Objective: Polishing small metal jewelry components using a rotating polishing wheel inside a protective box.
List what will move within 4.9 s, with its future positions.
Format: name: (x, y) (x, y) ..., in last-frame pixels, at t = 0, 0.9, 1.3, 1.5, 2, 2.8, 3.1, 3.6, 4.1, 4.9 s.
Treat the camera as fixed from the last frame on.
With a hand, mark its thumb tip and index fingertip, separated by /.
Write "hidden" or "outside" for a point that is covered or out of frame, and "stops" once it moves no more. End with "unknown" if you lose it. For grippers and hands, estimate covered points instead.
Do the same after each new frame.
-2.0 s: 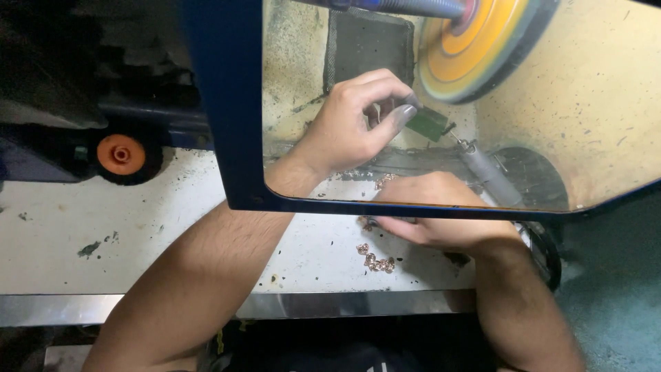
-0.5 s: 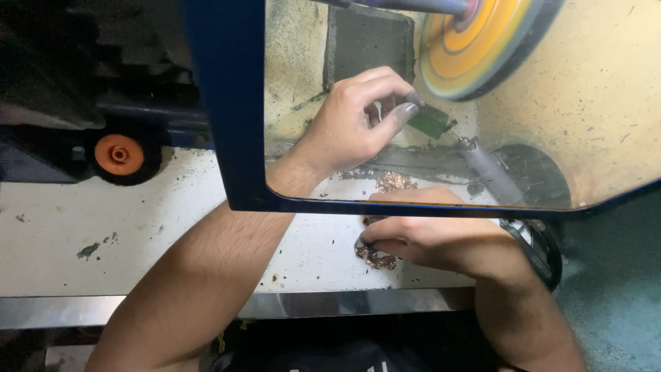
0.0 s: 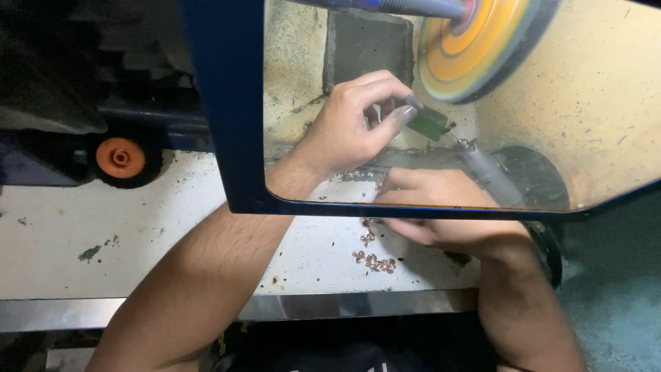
small rose-gold jewelry piece: (368, 221) (428, 118) (424, 123) (424, 125) (422, 129) (421, 122) (426, 128) (424, 101) (429, 107) (431, 104)
left hand: (414, 110)/(415, 110) (418, 128)/(427, 112) (416, 125)/(421, 112) (414, 128)/(419, 118) (411, 122)/(428, 114) (412, 118)/(433, 111) (413, 125)/(435, 113) (417, 100)/(417, 88) (426, 106)/(427, 99) (424, 103)/(425, 93)
right hand: (383, 218)/(375, 216) (434, 129)/(441, 117) (426, 129)/(452, 120) (422, 127)/(455, 121) (418, 140)/(456, 116) (415, 129)/(410, 119) (425, 134)/(424, 121) (423, 87)/(416, 93) (431, 105)/(431, 106) (430, 103)/(432, 112)

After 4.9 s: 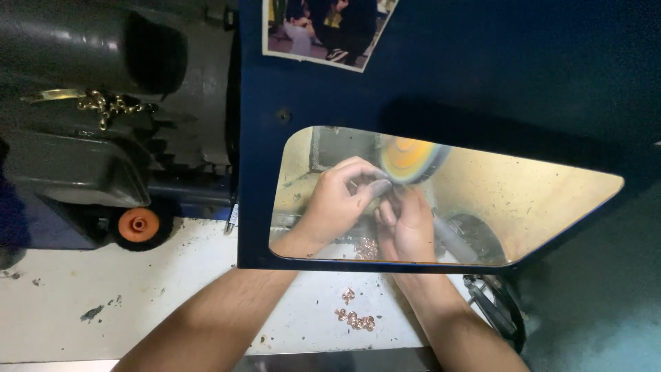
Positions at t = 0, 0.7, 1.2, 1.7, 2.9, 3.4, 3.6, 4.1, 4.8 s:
left hand: (387, 183)/(387, 176) (386, 183)/(382, 185) (373, 181)/(382, 175) (380, 185)/(385, 179) (383, 179)/(383, 171) (385, 180)/(387, 175) (381, 175)/(383, 170) (381, 176)/(382, 171) (378, 191)/(383, 180)
right hand: (393, 182)/(394, 189) (385, 195)/(392, 182) (389, 188)/(373, 188) (372, 190)/(373, 187) (387, 176)/(386, 181) (391, 181)/(392, 190) (388, 178)/(388, 184) (386, 181)/(389, 183) (375, 199)/(372, 197)

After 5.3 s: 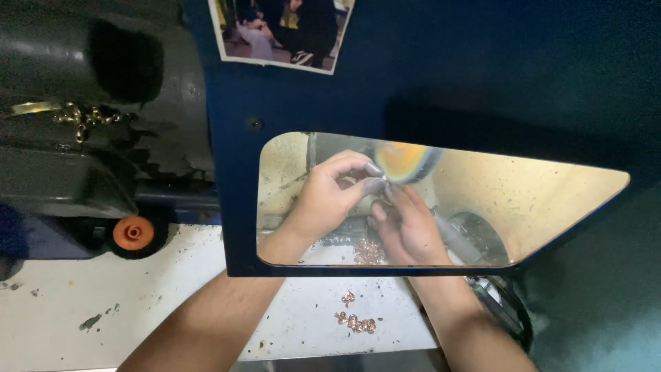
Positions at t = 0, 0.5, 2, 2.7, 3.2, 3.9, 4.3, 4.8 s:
small rose-gold jewelry piece: (384, 178) (380, 181) (390, 188) (392, 189) (393, 190) (387, 182) (391, 191) (393, 186)
left hand: (380, 182)/(381, 170) (372, 184)/(377, 173) (382, 186)/(386, 182) (383, 192)/(389, 186) (385, 194)/(386, 188) (381, 183)/(384, 179) (388, 189)/(392, 185) (390, 184)/(391, 180)
right hand: (384, 185)/(384, 187) (386, 192)/(375, 188) (389, 180)/(375, 189) (393, 188)/(390, 199) (394, 198)/(389, 192) (388, 186)/(387, 190) (389, 199)/(393, 190) (396, 197)/(397, 188)

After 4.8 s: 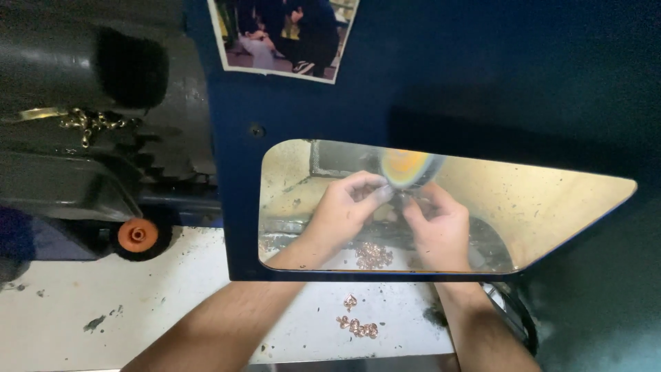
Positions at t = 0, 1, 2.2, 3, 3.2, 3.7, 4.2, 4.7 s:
small rose-gold jewelry piece: (395, 190) (395, 192) (395, 191) (411, 211) (411, 212) (404, 197) (398, 195) (399, 196)
left hand: (391, 188)/(393, 185) (393, 191)/(394, 185) (387, 188)/(392, 188) (399, 206)/(401, 202) (400, 208)/(400, 201) (394, 194)/(395, 190) stops
right hand: (397, 202)/(399, 192) (394, 203)/(397, 196) (395, 200)/(399, 193) (403, 221)/(413, 214) (404, 221)/(408, 218) (394, 208)/(395, 207) (395, 200)/(400, 205) (396, 205)/(398, 208)

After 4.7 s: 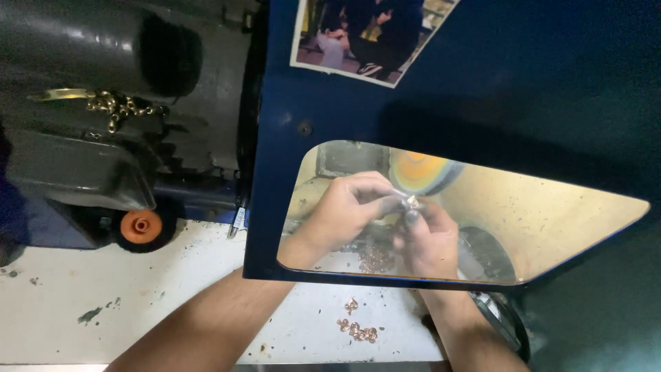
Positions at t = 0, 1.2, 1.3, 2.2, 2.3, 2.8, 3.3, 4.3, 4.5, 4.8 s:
small rose-gold jewelry piece: (411, 202) (401, 193) (400, 192) (410, 198) (418, 209) (403, 255) (391, 240) hidden hidden hidden
left hand: (407, 197)/(410, 195) (399, 193)/(400, 189) (396, 191)/(398, 185) (407, 203)/(408, 194) (415, 216)/(416, 205) (400, 206)/(400, 204) (396, 194)/(395, 205) stops
right hand: (406, 211)/(407, 214) (405, 195)/(404, 201) (403, 193)/(404, 198) (407, 203)/(404, 216) (405, 213)/(411, 221) (412, 259)/(405, 251) (401, 239)/(392, 230) (396, 260)/(384, 248) (383, 273)/(376, 261) (362, 302)/(358, 284)

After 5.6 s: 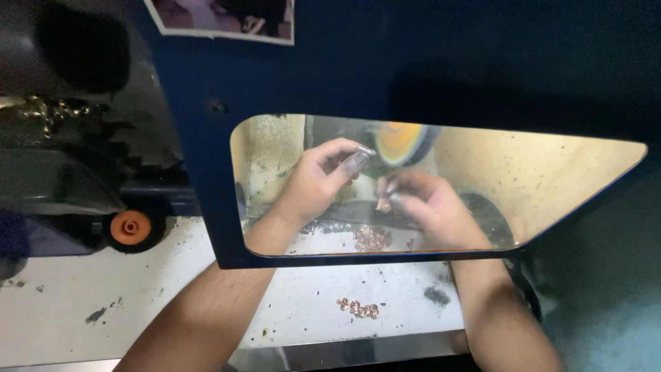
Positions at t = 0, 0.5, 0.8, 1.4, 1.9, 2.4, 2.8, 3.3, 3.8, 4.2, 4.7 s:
small rose-gold jewelry piece: (384, 204) (379, 175) (372, 170) (344, 139) (344, 142) (348, 144) (362, 160) (382, 182) (382, 174) (380, 162) (378, 160)
green polishing compound block: (380, 168) (380, 175) (380, 179) (380, 186) (383, 178) (400, 178) (373, 184) hidden hidden hidden hidden
left hand: (362, 159)/(370, 152) (368, 184)/(378, 159) (373, 179)/(374, 163) (339, 139)/(341, 128) (341, 146)/(339, 133) (343, 146)/(340, 134) (365, 162)/(366, 150) (381, 183)/(384, 171) (383, 176)/(381, 162) (377, 166)/(379, 158) (376, 165)/(378, 159)
right hand: (389, 198)/(381, 189) (383, 179)/(375, 173) (389, 180)/(389, 158) (389, 201)/(379, 151) (370, 181)/(376, 164) (394, 179)/(401, 152) (376, 187)/(380, 165) (382, 185)/(387, 172) (390, 169)/(382, 171) (386, 173)/(391, 175) (385, 166)/(391, 178)

